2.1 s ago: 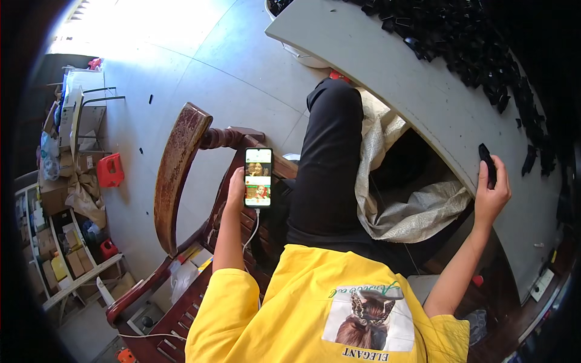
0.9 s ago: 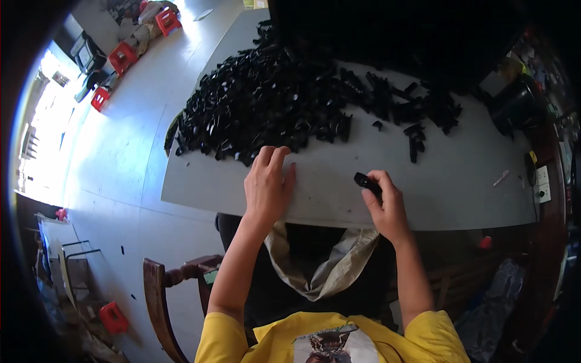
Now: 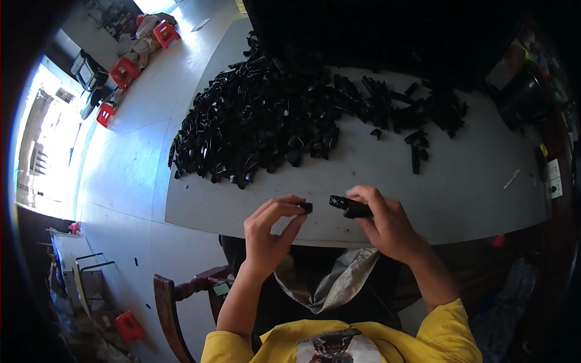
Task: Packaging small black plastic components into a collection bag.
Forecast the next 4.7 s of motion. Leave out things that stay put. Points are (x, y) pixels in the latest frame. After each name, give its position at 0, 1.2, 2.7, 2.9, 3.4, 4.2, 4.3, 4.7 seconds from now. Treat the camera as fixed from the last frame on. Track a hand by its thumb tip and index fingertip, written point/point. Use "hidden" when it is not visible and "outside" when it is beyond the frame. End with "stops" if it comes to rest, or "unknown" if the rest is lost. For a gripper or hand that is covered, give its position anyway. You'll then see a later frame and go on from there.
black plastic clip: (350, 207) (346, 254) (387, 104) (350, 96) (336, 169) (413, 200) (409, 207) (411, 242)
small black plastic cap: (306, 208) (319, 250) hidden hidden hidden hidden hidden hidden
cluster of long black plastic parts: (370, 102) (370, 102) (360, 95) (366, 103) (353, 153) (348, 168) stops
long black plastic part: (416, 160) (416, 160) (416, 160) (416, 160) (416, 160) (416, 178) (411, 182) (399, 221)
left hand: (299, 217)/(299, 211) (318, 259)/(315, 253) (347, 139)/(334, 112) (347, 138)/(334, 107) (322, 199)/(317, 167) (356, 229)/(352, 223) (372, 216)/(362, 214) (363, 229)/(371, 214)
right hand: (357, 217)/(352, 197) (356, 265)/(347, 239) (373, 110)/(377, 99) (339, 100)/(341, 86) (327, 174)/(327, 150) (421, 187)/(409, 181) (417, 192)/(407, 185) (394, 233)/(400, 216)

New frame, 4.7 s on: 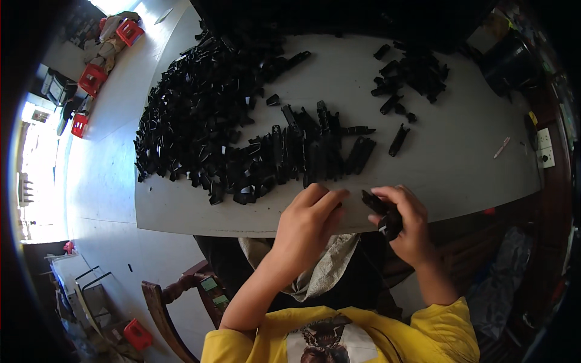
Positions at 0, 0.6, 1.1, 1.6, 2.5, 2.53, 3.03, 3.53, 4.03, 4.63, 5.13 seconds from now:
black plastic clip: (390, 225) (359, 273) (329, 309) (380, 179) (334, 272) (335, 273) (339, 276) (317, 318) (373, 177) (363, 175) (339, 265)
small black plastic cap: (338, 206) (308, 244) hidden hidden hidden hidden hidden hidden hidden hidden hidden
long black plastic part: (374, 202) (331, 248) hidden hidden hidden hidden hidden hidden hidden hidden hidden
long black plastic part: (364, 156) (364, 156) (364, 156) (368, 155) (301, 243) (300, 244) (303, 250) hidden hidden hidden hidden
small black plastic cap: hidden hidden hidden hidden (251, 201) (251, 201) (251, 201) (251, 201) (251, 195) (253, 202) (274, 240)
left hand: (336, 213)/(342, 195) (313, 257)/(305, 246) (315, 275)/(345, 279) (238, 207)/(237, 200) (283, 255)/(276, 251) (283, 256)/(276, 252) (287, 262)/(281, 258) (280, 279)/(322, 289) (249, 208)/(252, 197) (253, 213)/(253, 197) (276, 252)/(268, 248)
right hand: (371, 215)/(375, 196) (341, 264)/(336, 236) (320, 289)/(314, 284) (394, 165)/(374, 148) (329, 247)/(314, 230) (328, 250)/(315, 231) (327, 259)/(317, 238) (308, 295)/(299, 289) (384, 169)/(357, 145) (353, 178)/(358, 163) (319, 262)/(313, 229)

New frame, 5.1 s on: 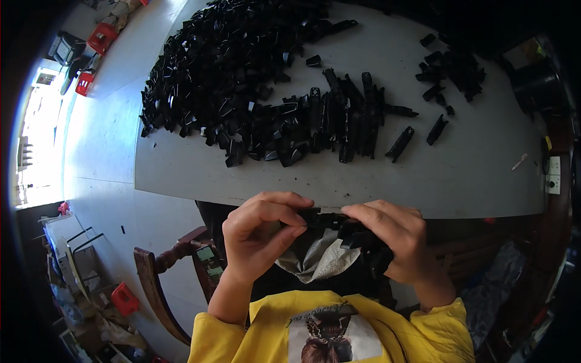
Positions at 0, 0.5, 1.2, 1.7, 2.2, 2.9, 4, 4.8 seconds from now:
black plastic clip: (370, 250) (339, 285) (347, 153) (370, 144) (410, 174) (372, 246) (328, 294) hidden
left hand: (302, 230)/(295, 224) (289, 245)/(328, 257) (297, 165)/(297, 151) (283, 147)/(282, 141) (283, 137)/(288, 122) (315, 220)/(317, 187) (296, 246)/(344, 257) (286, 168)/(274, 169)
right hand: (348, 245)/(348, 208) (341, 264)/(330, 250) (356, 154)/(343, 125) (365, 145)/(363, 124) (385, 180)/(377, 159) (356, 227)/(361, 191) (335, 265)/(327, 257) (395, 160)/(396, 149)

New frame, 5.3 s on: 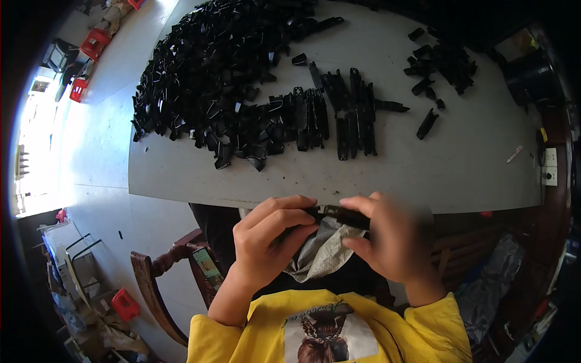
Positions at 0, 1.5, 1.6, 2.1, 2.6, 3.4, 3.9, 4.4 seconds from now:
long black plastic part: (345, 216) (335, 242) (333, 246) (366, 197) (383, 170) (342, 241) (384, 185) (410, 145)
long black plastic part: (391, 106) (391, 106) (391, 106) (391, 106) (391, 106) (391, 106) (391, 106) (406, 118)
left hand: (309, 225)/(305, 217) (319, 255)/(313, 248) (323, 260)/(320, 253) (310, 225)/(314, 213) (266, 187)/(272, 171) (319, 252)/(315, 228) (289, 204)/(299, 193) (272, 183)/(270, 175)
right hand: (352, 223)/(351, 200) (339, 259)/(347, 232) (335, 264)/(341, 237) (337, 233)/(331, 225) (386, 170)/(390, 157) (353, 247)/(341, 225) (336, 222)/(343, 222) (389, 135)/(402, 133)

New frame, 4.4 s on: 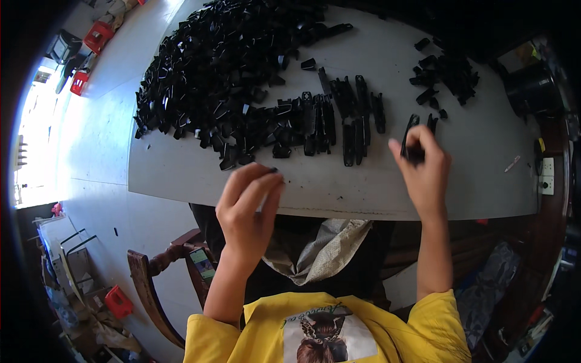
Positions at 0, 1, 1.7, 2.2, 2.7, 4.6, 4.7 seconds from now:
long black plastic part: (414, 153) (373, 268) (387, 186) (390, 145) (384, 243) (349, 290) (354, 288)
small black plastic cap: (272, 171) (316, 231) hidden hidden hidden hidden hidden
long black plastic part: (411, 127) (337, 233) hidden hidden hidden hidden hidden
left hand: (276, 186)/(276, 178) (309, 240)/(312, 237) (324, 211)/(319, 197) (283, 149)/(276, 145) (317, 220)/(321, 201) (273, 230)/(308, 233) (276, 232)/(307, 233)
right hand: (393, 143)/(405, 140) (345, 247)/(342, 220) (347, 231)/(345, 222) (403, 135)/(392, 117) (359, 222)/(357, 196) (315, 281)/(327, 265) (317, 279)/(330, 264)

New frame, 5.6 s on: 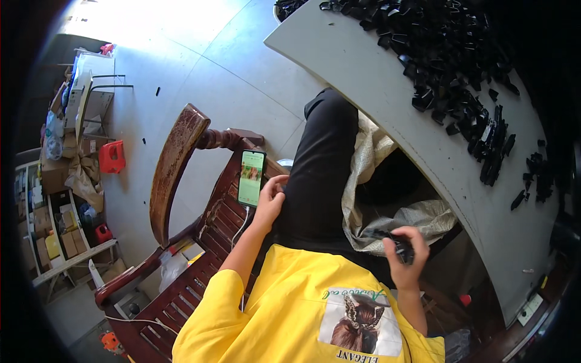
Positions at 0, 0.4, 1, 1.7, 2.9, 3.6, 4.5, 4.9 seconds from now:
long black plastic part: (403, 250) (362, 237) (350, 233) (379, 274) (490, 190) (485, 217) (461, 250) (418, 280)
left hand: (280, 195)/(281, 174) (277, 200)/(286, 176) (293, 189)/(293, 182) (325, 246)/(331, 221) (441, 159)/(454, 154) (445, 133)/(463, 128) (448, 206)/(460, 205) (488, 241)/(463, 256)
right hand: (384, 240)/(396, 234) (344, 230)/(356, 224) (344, 227)/(349, 219) (357, 259)/(361, 237) (495, 192)/(497, 171) (482, 206)/(494, 199) (457, 241)/(476, 215) (429, 251)/(433, 239)

